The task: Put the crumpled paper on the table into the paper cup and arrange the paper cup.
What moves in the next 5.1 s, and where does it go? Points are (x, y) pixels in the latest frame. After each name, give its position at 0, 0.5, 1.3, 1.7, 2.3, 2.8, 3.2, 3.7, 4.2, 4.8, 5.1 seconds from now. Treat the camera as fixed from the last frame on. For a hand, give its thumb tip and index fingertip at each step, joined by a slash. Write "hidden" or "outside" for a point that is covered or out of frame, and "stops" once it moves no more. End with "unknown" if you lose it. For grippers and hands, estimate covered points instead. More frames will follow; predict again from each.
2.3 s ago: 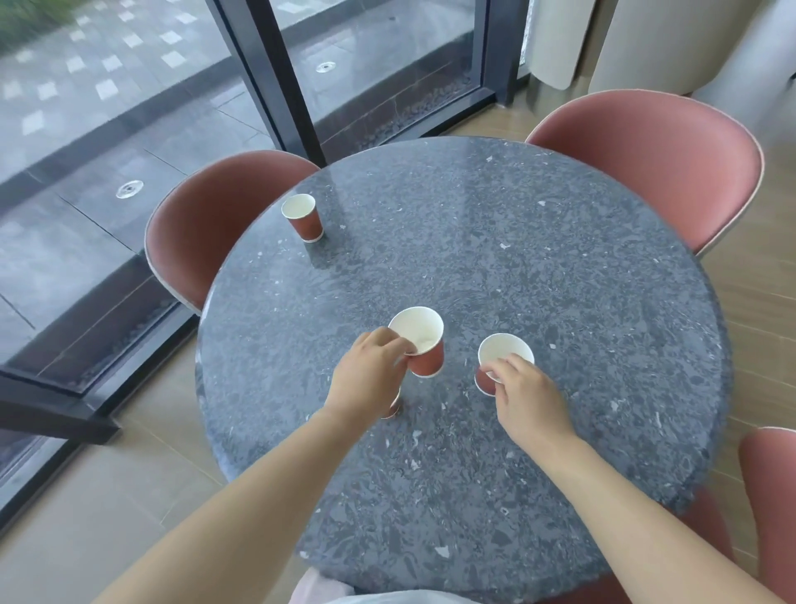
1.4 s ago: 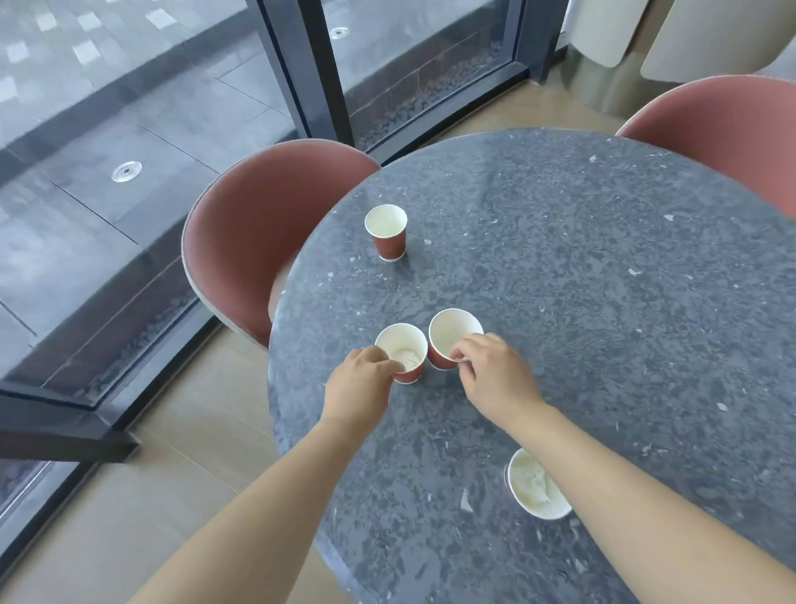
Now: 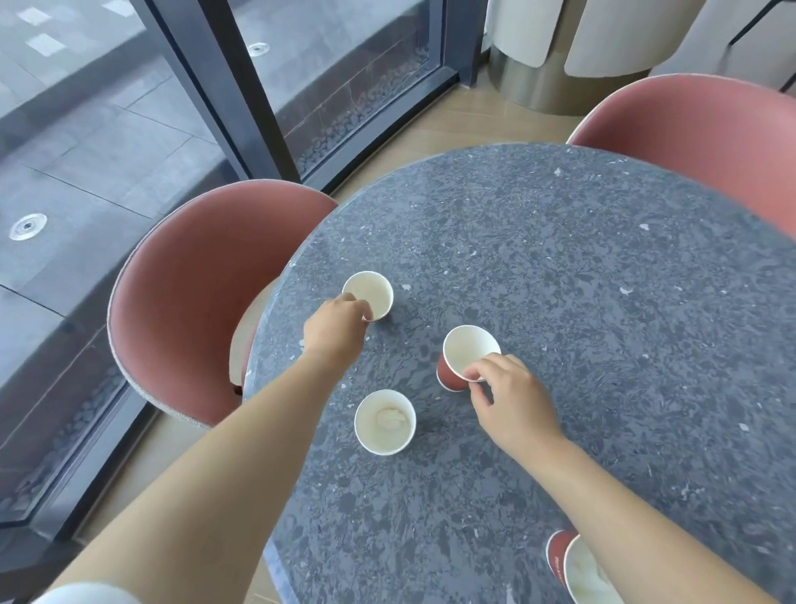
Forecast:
red paper cup: (386, 422) (386, 422) (386, 422) (389, 426) (506, 484) (529, 547) (538, 578) (549, 580) (693, 520) (711, 523) (673, 519)
red paper cup: (468, 356) (570, 390) (511, 428) (500, 420) (622, 469) (669, 522) (683, 533) stops
red paper cup: (368, 296) (490, 389) (496, 448) (491, 439) (605, 486) (651, 537) (655, 539) (659, 541) stops
red paper cup: (580, 568) (580, 568) (580, 568) (580, 568) (580, 568) (580, 568) (580, 568) (581, 544) (737, 448) (712, 495) (689, 487)
left hand: (362, 317)/(368, 314) (477, 403)/(486, 394) (428, 461)/(428, 434) (396, 447)/(419, 421) (502, 510)/(533, 490) (543, 563)/(556, 541) (544, 599)/(562, 567) (544, 595)/(563, 546) (672, 541)/(705, 502) (709, 548)/(717, 517) (664, 540)/(665, 529)
right hand: (475, 383)/(470, 383) (579, 427)/(570, 421) (528, 453)/(515, 455) (503, 446)/(495, 441) (623, 497)/(610, 492) (664, 550)/(650, 539) (681, 603)/(652, 599) outside outside (787, 556)/(786, 555) (763, 547)/(761, 546)

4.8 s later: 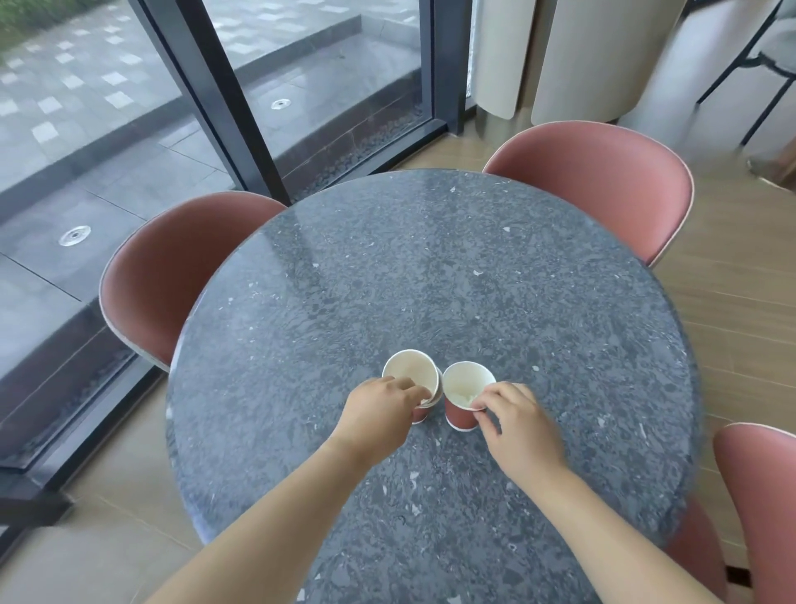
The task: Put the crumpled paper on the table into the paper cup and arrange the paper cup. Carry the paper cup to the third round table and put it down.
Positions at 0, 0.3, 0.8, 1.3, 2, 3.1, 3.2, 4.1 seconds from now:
red paper cup: (410, 377) (404, 386) (406, 393) (407, 395) outside hidden hidden hidden
red paper cup: (418, 413) (418, 413) (415, 418) (415, 423) outside hidden hidden hidden
red paper cup: (466, 394) (458, 391) (454, 404) (458, 410) outside hidden hidden hidden
left hand: (413, 398)/(432, 385) (400, 402)/(411, 402) (404, 411)/(414, 407) (403, 405)/(417, 393) outside unknown
right hand: (478, 415)/(475, 413) (469, 413)/(469, 413) (466, 422)/(463, 422) (466, 422)/(463, 415) outside unknown

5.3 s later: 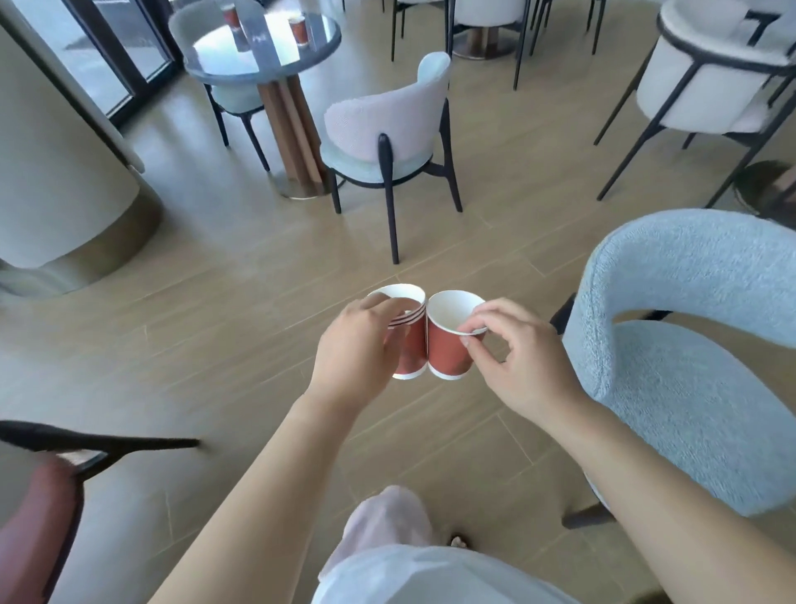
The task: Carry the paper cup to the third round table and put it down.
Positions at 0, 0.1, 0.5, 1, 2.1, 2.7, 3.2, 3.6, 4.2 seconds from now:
red paper cup: (402, 321) (400, 282) (390, 138) (462, 56) outside outside outside outside outside
red paper cup: (410, 349) (409, 307) (395, 157) (463, 71) outside outside outside outside outside
red paper cup: (453, 333) (445, 275) (412, 93) (488, 11) outside outside outside outside outside
left hand: (398, 321)/(418, 303) (397, 282)/(415, 265) (384, 143)/(398, 130) (461, 58)/(472, 52) outside outside outside outside outside
right hand: (469, 336)/(465, 335) (462, 292)/(459, 291) (432, 140)/(430, 137) (495, 64)/(493, 60) outside outside outside outside outside

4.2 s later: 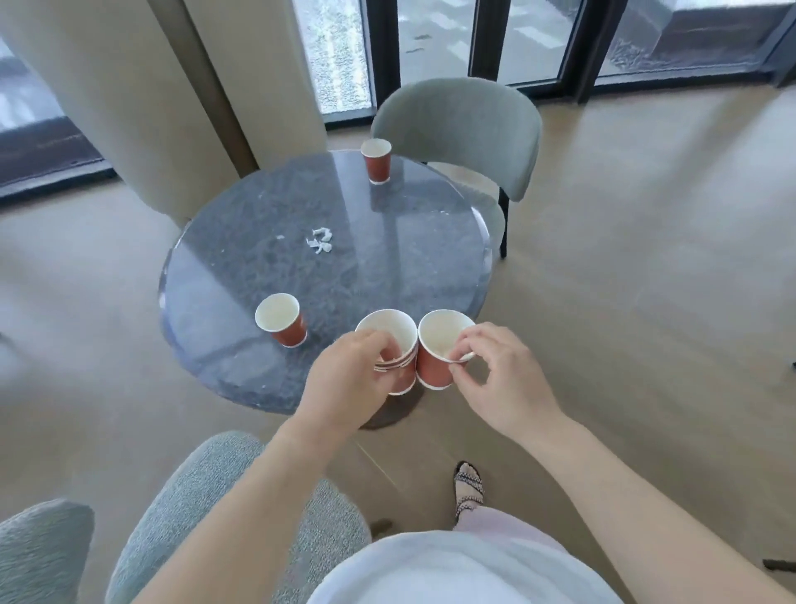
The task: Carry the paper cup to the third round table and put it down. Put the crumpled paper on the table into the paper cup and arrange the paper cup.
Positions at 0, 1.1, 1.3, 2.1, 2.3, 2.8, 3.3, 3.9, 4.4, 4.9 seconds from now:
red paper cup: (389, 344) (344, 277) (343, 269) (328, 249) (326, 244) (322, 237) (322, 237) (322, 237) (322, 237) (339, 254)
red paper cup: (400, 375) hidden hidden (335, 278) (335, 276) hidden hidden hidden hidden hidden
red paper cup: (443, 347) (369, 238) (363, 226) (363, 226) (363, 226) (356, 233) (306, 167) (274, 243) (294, 187) (374, 192)
red paper cup: (282, 319) (282, 319) (282, 319) (290, 311) (298, 283) (302, 255) (292, 258) (289, 277) (303, 226) (377, 228)
left hand: (399, 368)/(392, 357) (361, 293)/(352, 282) (357, 278)/(344, 270) (271, 290)/(284, 292) (275, 274)/(283, 272) (311, 248)/(310, 235) (303, 256)/(291, 236) (296, 282)/(275, 247) (310, 227)/(293, 192) (324, 257)/(339, 254)
right hand: (457, 367)/(454, 364) (392, 282)/(388, 284) (379, 284)/(379, 275) (349, 274)/(351, 275) (350, 269)/(349, 271) (368, 284)/(367, 261) (334, 219)/(336, 217) (298, 276)/(300, 280) (316, 222)/(311, 226) (385, 219)/(385, 225)

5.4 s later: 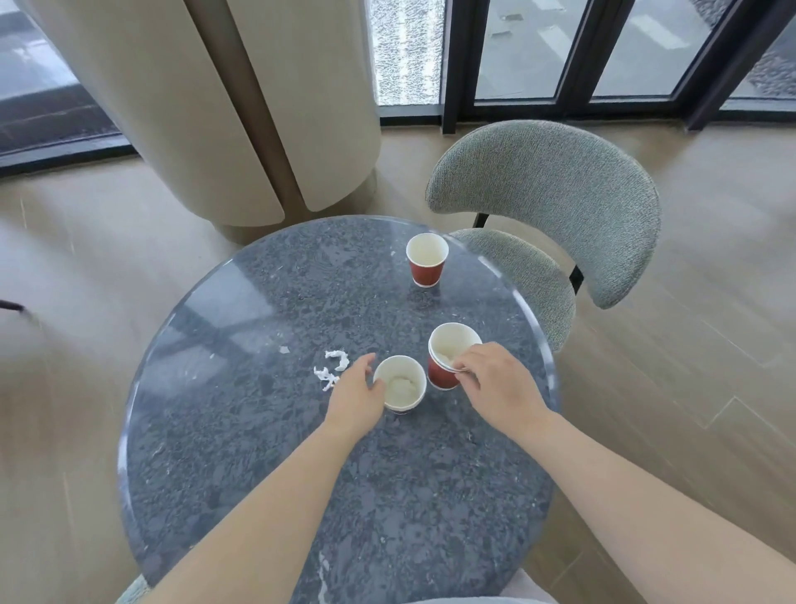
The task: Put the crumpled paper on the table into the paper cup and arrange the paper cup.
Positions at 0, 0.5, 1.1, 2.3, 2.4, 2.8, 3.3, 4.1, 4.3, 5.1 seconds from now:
red paper cup: (399, 384) (400, 382) (400, 382) (378, 391) stops
red paper cup: (453, 351) (441, 223) (426, 254) (432, 370) (427, 369) (420, 377) stops
red paper cup: (444, 371) (429, 242) hidden hidden hidden hidden hidden hidden hidden hidden
red paper cup: (427, 259) (427, 259) (427, 259) (421, 391) (416, 390) hidden hidden hidden hidden hidden
crumpled white paper scrap: (337, 360) (337, 360) (337, 360) (337, 360) (337, 360) (337, 360) (337, 360) (322, 358) (321, 367) (371, 397)
crumpled white paper scrap: (327, 377) (327, 377) (327, 377) (327, 377) (327, 377) (327, 377) (327, 377) (345, 376) (346, 361) (382, 397)
left hand: (379, 379)/(373, 354) (396, 291)/(383, 262) (405, 293)/(395, 265) (354, 392)/(362, 376) (349, 388)/(354, 373) (311, 369)/(317, 354) (327, 375)/(329, 343) (321, 362)/(319, 350) (319, 362)/(319, 360) (358, 381)/(367, 360)
right hand: (461, 370)/(456, 370) (451, 247)/(447, 243) (432, 283)/(430, 277) (430, 399)/(428, 389) (421, 396)/(421, 382) (359, 364)/(357, 353) (354, 323)/(355, 318) (344, 377)/(338, 368) (343, 358)/(343, 355) (401, 381)/(394, 368)

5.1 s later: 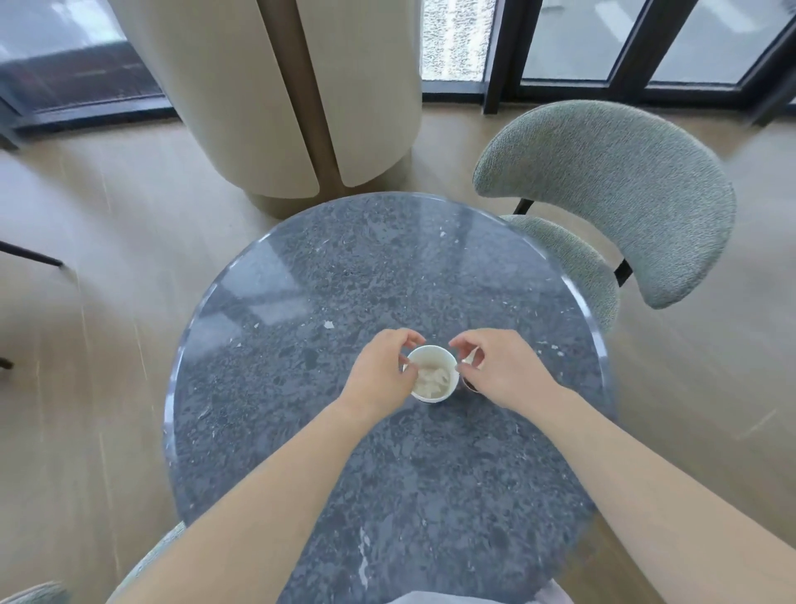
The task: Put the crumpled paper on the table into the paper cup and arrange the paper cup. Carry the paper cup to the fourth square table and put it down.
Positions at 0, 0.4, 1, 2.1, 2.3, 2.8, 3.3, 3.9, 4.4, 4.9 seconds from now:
red paper cup: (432, 374) (435, 370) (460, 363) outside outside hidden hidden hidden hidden hidden
red paper cup: hidden hidden (475, 392) outside outside hidden hidden hidden hidden hidden
red paper cup: (474, 370) (488, 363) (516, 371) outside outside hidden hidden hidden hidden hidden
red paper cup: hidden (481, 385) (508, 400) outside outside hidden hidden hidden hidden hidden
left hand: (415, 363)/(425, 342) (450, 386)/(447, 374) (468, 376)/(466, 374) outside outside unknown
right hand: (458, 367)/(451, 353) (482, 399)/(479, 359) (521, 387)/(513, 376) outside outside unknown

